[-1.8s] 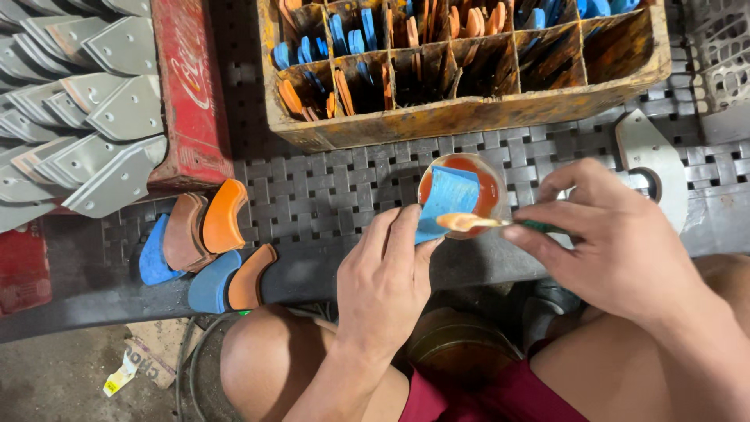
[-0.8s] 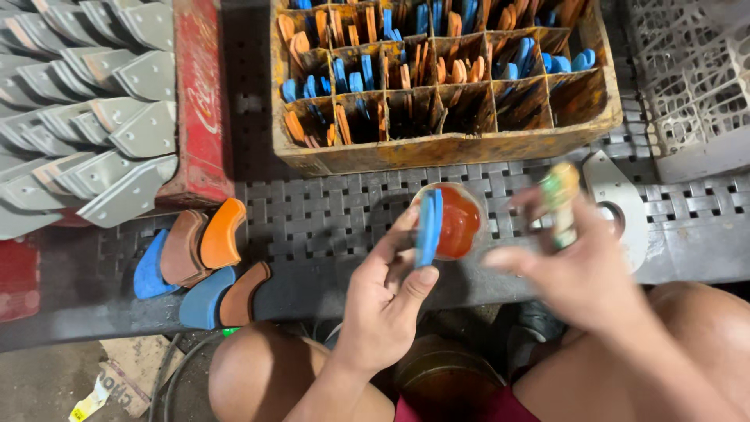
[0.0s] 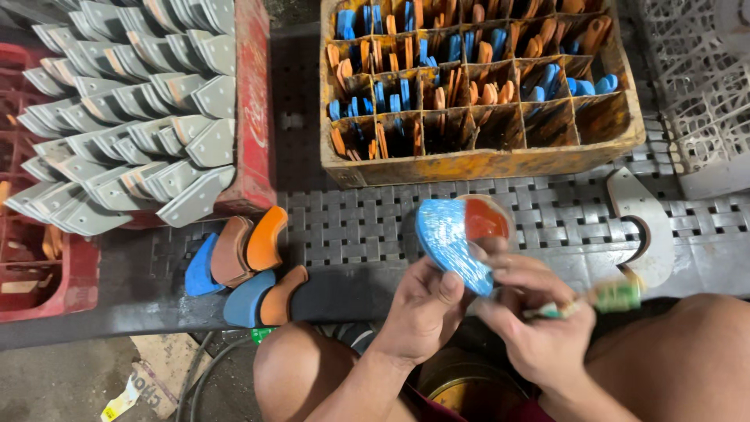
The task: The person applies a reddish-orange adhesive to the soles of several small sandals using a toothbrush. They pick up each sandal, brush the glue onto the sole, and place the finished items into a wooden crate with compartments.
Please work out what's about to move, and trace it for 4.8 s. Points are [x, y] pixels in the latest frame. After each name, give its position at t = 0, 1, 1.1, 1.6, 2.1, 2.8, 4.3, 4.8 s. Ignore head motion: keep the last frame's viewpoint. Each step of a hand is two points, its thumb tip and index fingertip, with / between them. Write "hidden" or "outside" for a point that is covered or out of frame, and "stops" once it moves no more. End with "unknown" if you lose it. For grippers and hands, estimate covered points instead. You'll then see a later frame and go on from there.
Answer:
green and white toothbrush: [577, 306] [545, 265] [568, 223] [596, 348] [606, 294] [427, 91] [389, 118] [292, 309]
blue curved sole pieces: [451, 246] [498, 294] [502, 297] [474, 274] [460, 265] [400, 139] hidden [399, 152]
left hand: [452, 277]/[475, 256] [489, 330]/[513, 324] [489, 333]/[514, 329] [483, 314]/[505, 289] [479, 291]/[492, 238] [514, 310]/[498, 267] [527, 340]/[508, 295] [514, 421]/[501, 390]
right hand: [491, 308]/[506, 271] [563, 276]/[564, 248] [577, 251]/[586, 229] [502, 335]/[525, 296] [508, 297]/[518, 267] [421, 135]/[416, 115] [376, 167]/[379, 153] [329, 297]/[306, 283]

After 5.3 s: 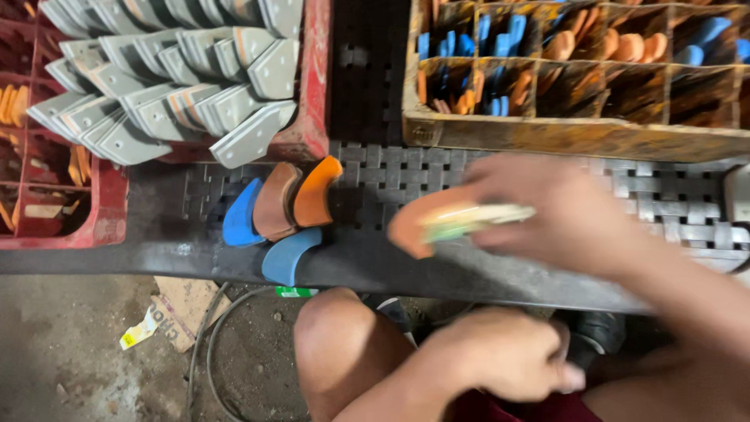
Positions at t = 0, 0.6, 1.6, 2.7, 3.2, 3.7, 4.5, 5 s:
green and white toothbrush: [486, 216] [683, 228] [739, 201] [575, 265] [572, 282] outside [689, 160] [604, 234]
pale orange curved sole pieces: [422, 219] [580, 236] [621, 245] [513, 179] [502, 175] [537, 199] [577, 220] [561, 216]
left hand: [575, 376]/[547, 363] [574, 255]/[561, 256] [596, 297]/[581, 262] [512, 227]/[493, 204] [503, 218]/[484, 196] [511, 221]/[512, 195] [542, 254]/[549, 217] [546, 259]/[532, 199]
right hand: [491, 242]/[484, 201] [607, 247]/[601, 227] [634, 241]/[613, 193] [599, 278]/[602, 268] [592, 291]/[591, 293] [726, 225]/[716, 213] [692, 187]/[711, 180] [619, 258]/[638, 238]

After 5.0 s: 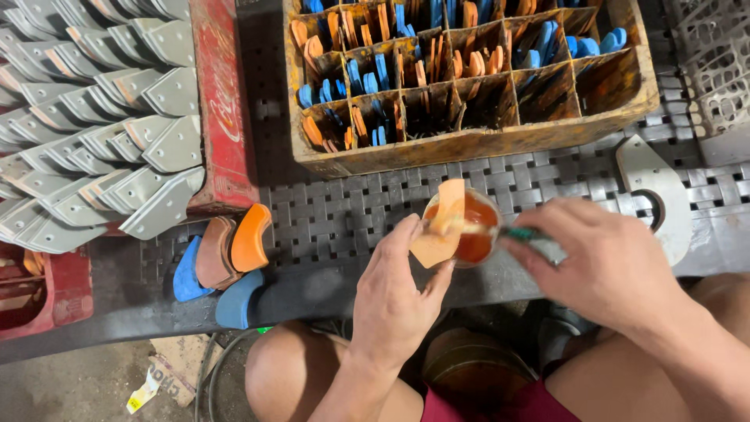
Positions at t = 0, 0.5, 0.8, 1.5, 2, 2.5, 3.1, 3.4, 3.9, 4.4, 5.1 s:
green and white toothbrush: [495, 231] [511, 230] [525, 210] [484, 285] [558, 250] [518, 230] [515, 248] [518, 249] [559, 180] [493, 242] [523, 209]
pale orange curved sole pieces: [442, 225] [449, 228] [454, 234] [458, 264] [451, 241] [472, 272] [472, 271] [466, 270] [465, 257] [448, 224] [469, 233]
left hand: [449, 264]/[412, 216] [450, 267]/[418, 224] [452, 268]/[423, 225] [461, 294]/[441, 217] [469, 274]/[471, 230] [459, 293]/[497, 283] [460, 297]/[497, 288] [452, 298]/[490, 283] [473, 286]/[481, 260] [445, 253]/[422, 225] [456, 266]/[446, 230]
right hand: [510, 251]/[523, 230] [523, 239]/[539, 214] [544, 223]/[561, 202] [531, 282]/[507, 254] [494, 284]/[517, 255] [537, 239]/[537, 228] [546, 247]/[546, 235] [545, 242]/[549, 230] [557, 203]/[570, 185] [509, 248]/[532, 227] [533, 228]/[557, 203]

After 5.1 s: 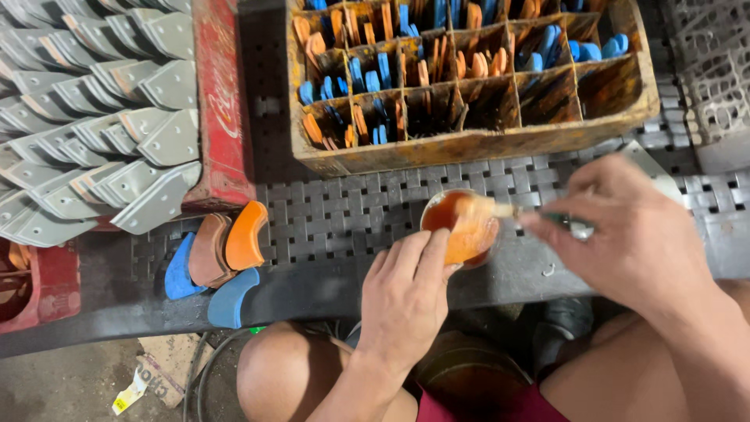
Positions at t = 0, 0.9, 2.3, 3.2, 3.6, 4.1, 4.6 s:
green and white toothbrush: [521, 212] [511, 234] [584, 55] [422, 81] [416, 63] [261, 259] [238, 252]
pale orange curved sole pieces: [468, 234] [451, 227] [442, 109] [405, 116] stops
bright orange curved sole pieces: [245, 236] [245, 236] [245, 236] [245, 236] [245, 236] [245, 236] [244, 252]
left hand: [454, 267]/[445, 231] [441, 259]/[425, 228] [478, 278]/[475, 232] [499, 296]/[501, 279] [511, 313]/[505, 287] [523, 411]/[519, 381] [513, 396]/[507, 377]
right hand: [531, 230]/[555, 206] [533, 235]/[550, 215] [479, 109]/[484, 80] [431, 114]/[430, 102] [421, 99]/[426, 83] [295, 237]/[275, 231] [273, 228]/[244, 224]

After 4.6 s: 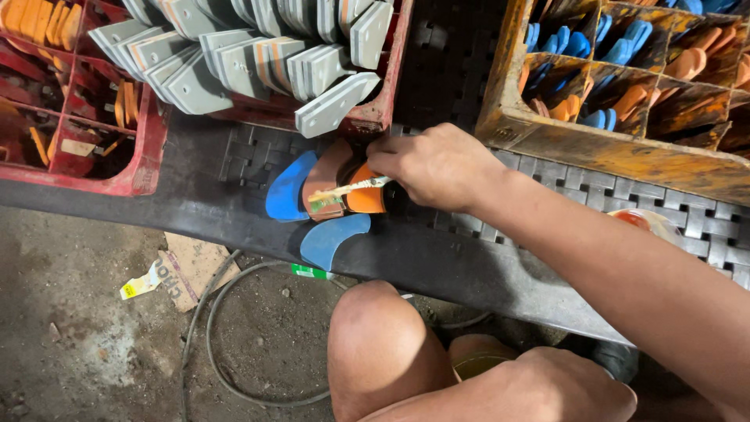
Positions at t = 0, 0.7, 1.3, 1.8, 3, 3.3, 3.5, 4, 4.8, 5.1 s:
green and white toothbrush: [354, 188] outside outside outside [731, 267] [635, 301] [623, 319] outside [713, 299] outside
bright orange curved sole pieces: [366, 191] [684, 304] [665, 279] [702, 283] [618, 197] [614, 198] [611, 195] [603, 201] [649, 240] [674, 265]
left hand: outside/[579, 408] [645, 264]/[674, 293] [662, 303]/[645, 287] [681, 339]/[663, 289] [607, 260]/[584, 225] [605, 260]/[582, 223] [601, 258]/[580, 220] [598, 248]/[580, 201] [612, 270]/[619, 235] [630, 296]/[641, 256]
right hand: [401, 175]/[371, 159] [730, 290]/[726, 256] [747, 262]/[720, 252] [704, 281]/[702, 233] [731, 311]/[730, 283] [659, 330]/[645, 307] [652, 332]/[634, 312] outside [739, 325]/[724, 295] outside

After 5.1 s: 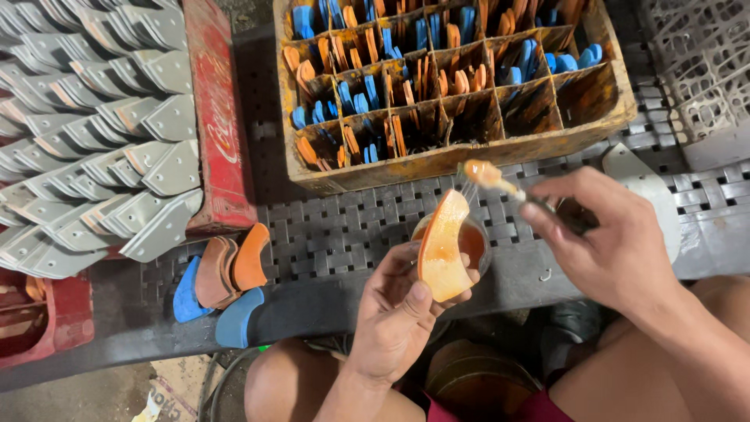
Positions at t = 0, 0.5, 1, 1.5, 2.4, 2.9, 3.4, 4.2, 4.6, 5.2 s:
green and white toothbrush: [527, 198] [590, 172] [496, 243] [498, 259] [596, 221] [565, 272] [553, 220] [513, 270] [529, 225] [487, 265]
bright orange curved sole pieces: [443, 247] [439, 254] [449, 243] [456, 246] [471, 261] [475, 246] [452, 272] [465, 292] [458, 288] [441, 248]
left hand: [420, 285]/[429, 248] [428, 301]/[423, 258] [453, 285]/[424, 245] [453, 287]/[424, 245] [454, 296]/[439, 255] [465, 298]/[430, 230] [445, 296]/[475, 277] [459, 324]/[487, 301] [453, 321]/[483, 297] [442, 278]/[421, 252]
right hand: [521, 226]/[525, 206] [587, 187]/[604, 170] [517, 264]/[518, 244] [529, 262]/[526, 238] [562, 254]/[565, 210] [525, 290]/[536, 277] [552, 271]/[549, 231] [540, 268]/[531, 247] [538, 245]/[538, 225] [497, 271]/[508, 253]

